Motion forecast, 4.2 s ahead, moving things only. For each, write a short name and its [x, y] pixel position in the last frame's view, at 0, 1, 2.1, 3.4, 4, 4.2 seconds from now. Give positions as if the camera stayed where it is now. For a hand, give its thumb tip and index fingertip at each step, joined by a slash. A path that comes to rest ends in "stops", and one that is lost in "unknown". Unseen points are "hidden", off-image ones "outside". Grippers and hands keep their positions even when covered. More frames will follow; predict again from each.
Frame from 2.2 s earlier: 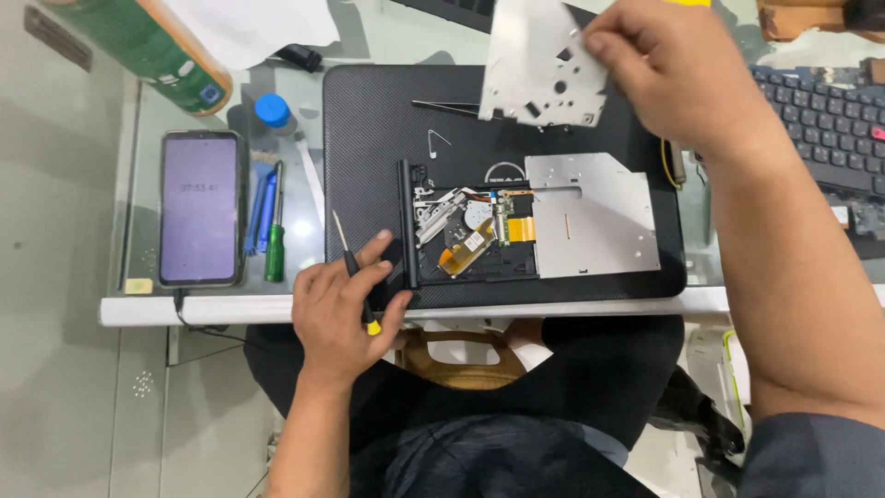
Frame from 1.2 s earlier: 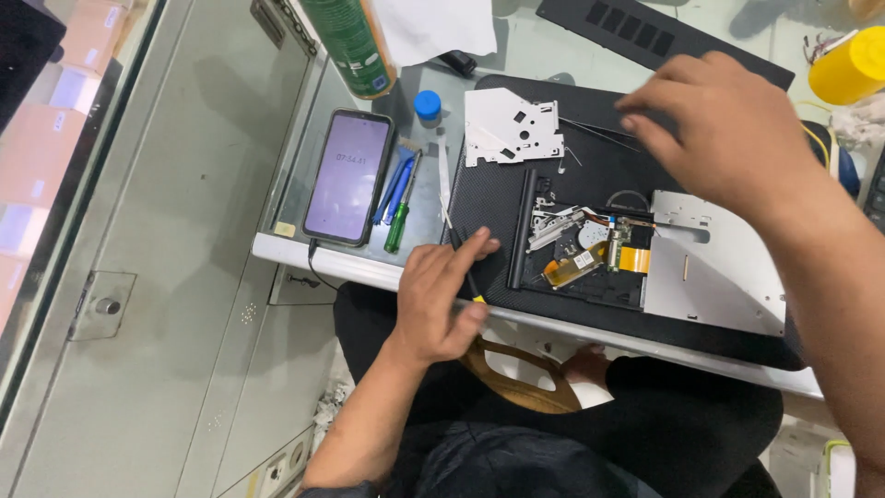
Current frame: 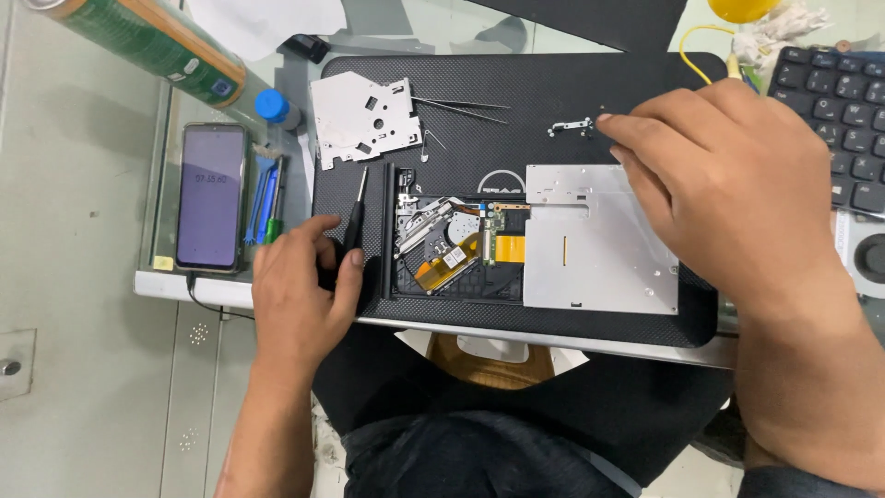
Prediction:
black screwdriver with yellow cap: [354, 227] [353, 223] [390, 261] [424, 180] [487, 170] [487, 170]
left hand: [353, 254]/[335, 224] [432, 304]/[395, 251] [348, 366]/[402, 230] [451, 186]/[464, 199] [499, 186]/[462, 199] [502, 183]/[490, 190]
right hand: [623, 124]/[610, 126] [547, 294]/[532, 214] [539, 335]/[512, 207] [544, 319]/[521, 226] stops

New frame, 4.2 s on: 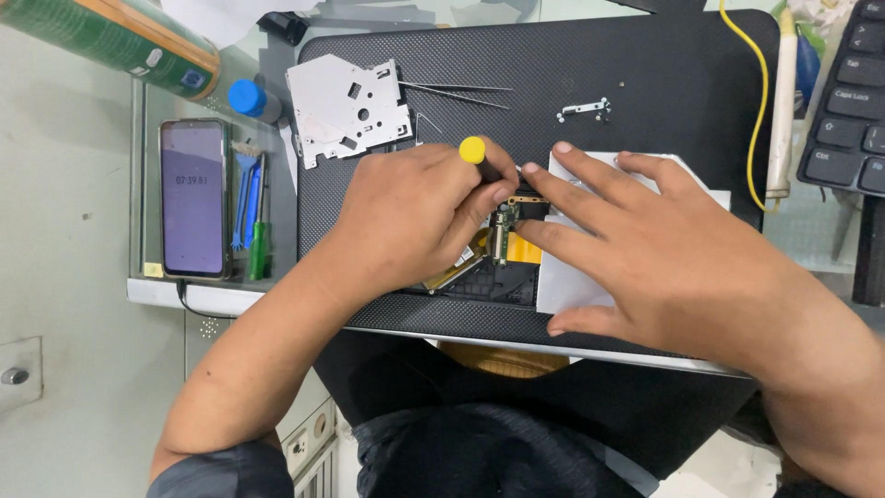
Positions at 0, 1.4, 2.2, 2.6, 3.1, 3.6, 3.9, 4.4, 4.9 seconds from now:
black screwdriver with yellow cap: [485, 167] [509, 172] hidden hidden hidden [525, 143] [525, 150] [526, 155] [530, 179]
left hand: [502, 183]/[489, 189] [503, 215]/[439, 183] [480, 174]/[484, 183] [539, 206]/[537, 152] [548, 171]/[555, 106] [575, 169]/[505, 112] [526, 147]/[517, 136] [519, 153]/[514, 146] [510, 175]/[538, 166]
right hand: [551, 326]/[529, 226] [488, 195]/[507, 186] [532, 188]/[530, 210] [513, 197]/[525, 198] [544, 171]/[520, 175] [531, 165]/[537, 170] [521, 182]/[545, 181] [516, 183]/[518, 164] [517, 193]/[533, 177]

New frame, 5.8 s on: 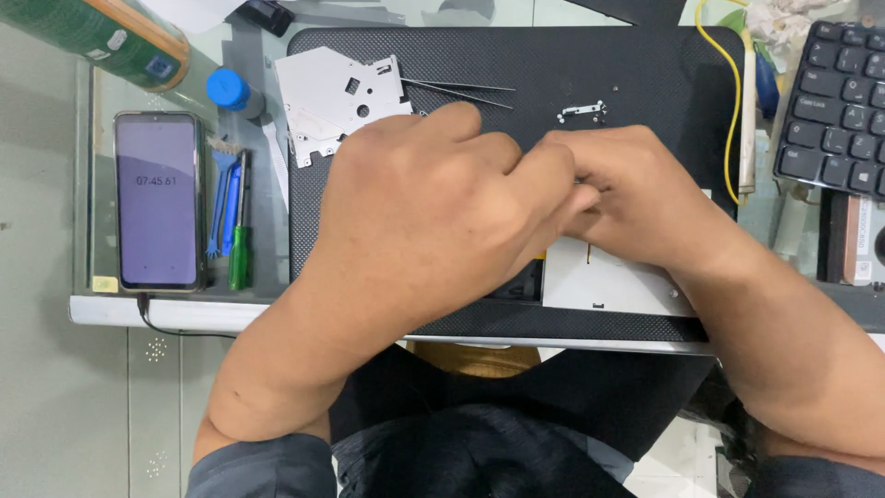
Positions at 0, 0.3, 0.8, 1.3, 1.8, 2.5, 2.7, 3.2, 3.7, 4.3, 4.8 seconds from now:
black screwdriver with yellow cap: hidden hidden hidden [543, 179] [568, 158] [551, 166] [550, 169] [564, 166] [425, 178] [351, 121] [359, 152]
left hand: [575, 159]/[504, 202] [529, 167]/[525, 187] [546, 152]/[526, 181] [589, 185]/[516, 167] [512, 68]/[482, 70] [483, 38]/[469, 65] [490, 44]/[471, 69] [486, 39]/[475, 56] [516, 158]/[525, 135] [379, 117]/[407, 147] [395, 154]/[418, 143]
right hand: [553, 196]/[561, 204] [550, 199]/[524, 226] [555, 208]/[527, 214] [533, 220]/[520, 184] [552, 174]/[532, 164] [545, 179]/[523, 173] [540, 184]/[526, 175] [549, 183]/[537, 171] [541, 189]/[540, 168] [545, 206]/[508, 198] [555, 211]/[521, 201]

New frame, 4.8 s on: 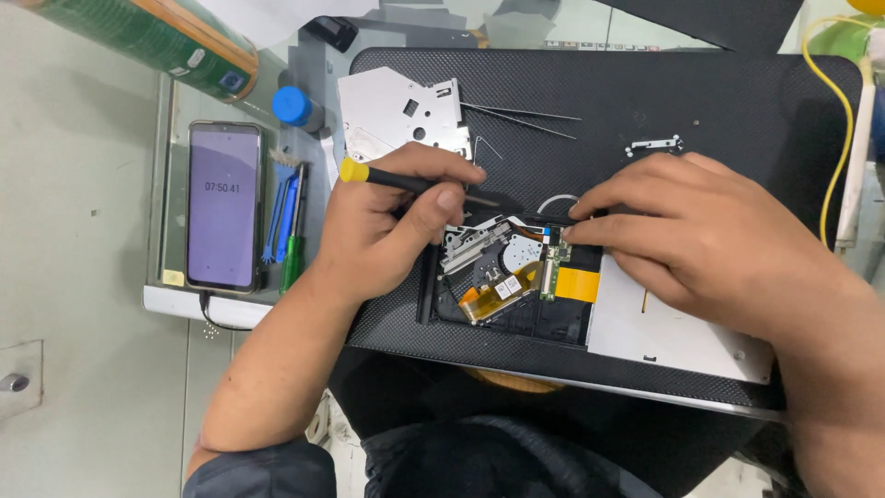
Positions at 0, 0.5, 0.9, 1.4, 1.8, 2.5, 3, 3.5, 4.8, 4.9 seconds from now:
black screwdriver with yellow cap: [415, 185] [429, 202] [474, 264] [507, 302] [526, 307] [524, 311] [513, 302] [455, 264] [466, 231] [461, 200]
left hand: [450, 191]/[474, 176] [466, 207]/[467, 196] [509, 256]/[515, 259] [534, 265]/[526, 274] [541, 290]/[536, 291] [542, 294]/[538, 296] [543, 276]/[531, 278] [495, 247]/[498, 233] [503, 236]/[512, 220] [486, 212]/[499, 201]
right hand: [612, 248]/[575, 234] [599, 245]/[588, 230] [592, 245]/[582, 222] [591, 240]/[581, 219] [592, 241]/[579, 221] [592, 239]/[582, 223] [591, 240]/[580, 222] [580, 269]/[594, 249] [613, 181]/[604, 173] [618, 181]/[600, 174]

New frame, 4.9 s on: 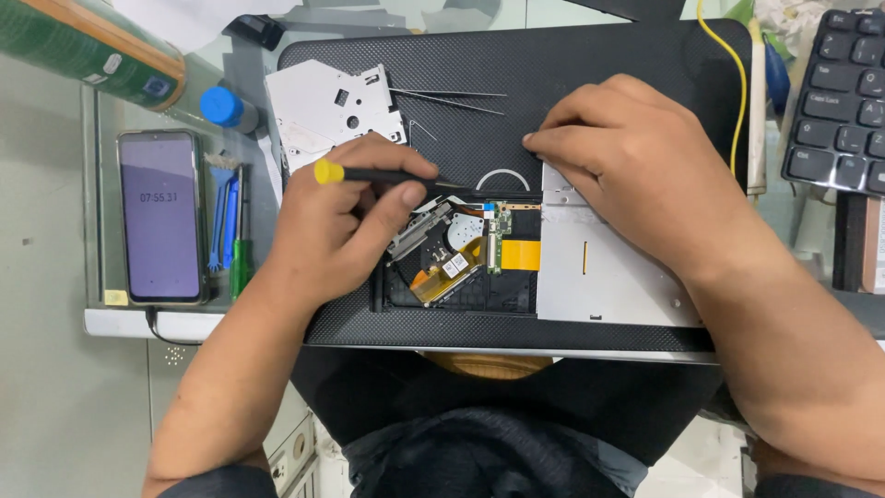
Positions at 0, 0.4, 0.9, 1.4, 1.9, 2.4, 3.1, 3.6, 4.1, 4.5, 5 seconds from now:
black screwdriver with yellow cap: [389, 176] [462, 149] [462, 162] [459, 158] [460, 159] [461, 162] [418, 132] [340, 194] [355, 295] [374, 301] [339, 300]
left hand: [414, 185]/[427, 174] [486, 169]/[486, 173] [490, 175]/[489, 182] [486, 174]/[486, 179] [487, 176]/[483, 182] [488, 179]/[485, 184] [449, 137]/[456, 151] [403, 193]/[405, 188] [383, 311]/[388, 267] [402, 316]/[398, 258] [323, 334]/[322, 320]
right hand: [545, 148]/[527, 144] [542, 157]/[530, 151] [541, 169]/[530, 161] [544, 171]/[529, 168] [547, 172]/[529, 165] [548, 173]/[529, 164] [542, 172]/[527, 166] [533, 202]/[527, 196] [689, 133]/[625, 157] [620, 281]/[551, 259] [637, 441]/[604, 428]

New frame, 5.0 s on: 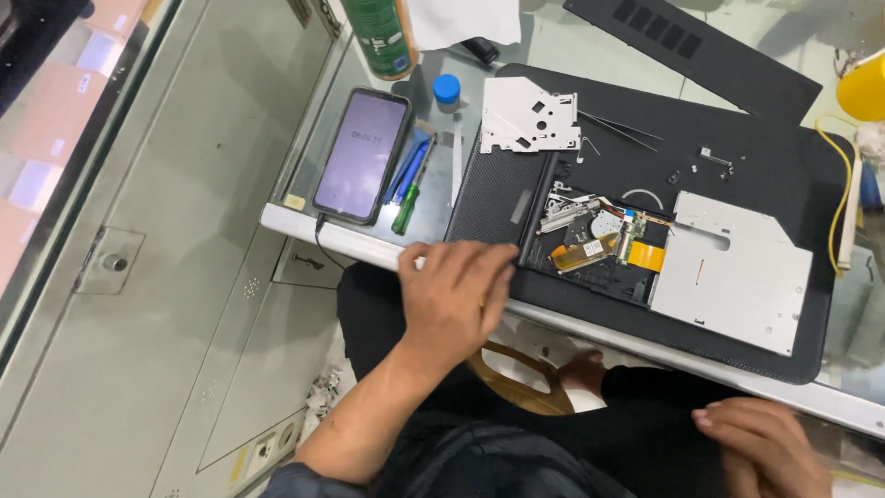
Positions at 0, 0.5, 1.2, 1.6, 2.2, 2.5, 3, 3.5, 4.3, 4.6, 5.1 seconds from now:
black screwdriver with yellow cap: [506, 252] [518, 234] [514, 229] [514, 229] [514, 229] [514, 229] [514, 229] [514, 229] [514, 229] [514, 229] hidden
blue plastic pry tool: [412, 169] [412, 169] [408, 160] [417, 160] [664, 296] [708, 360] [702, 266] [678, 214] [613, 222] [621, 226] [638, 236]
green-handled screwdriver: [411, 198] [411, 198] [429, 198] stops
left hand: [508, 264]/[512, 253] [530, 263]/[519, 220] [408, 191]/[392, 185] [405, 180]/[397, 191] [627, 318]/[626, 308] [678, 359]/[672, 355] [559, 202]/[569, 200] [644, 237]/[671, 175] [615, 232]/[609, 230] [624, 236]/[614, 233] [637, 248]/[628, 240]
right hand: [733, 438]/[696, 428] [671, 428]/[647, 425] [634, 410]/[616, 402] [626, 401]/[613, 406] [666, 363]/[654, 317] [675, 377]/[671, 351] [700, 282]/[693, 258] [659, 230]/[678, 207] [657, 248]/[635, 236] [664, 243]/[635, 237] [656, 248]/[639, 250]

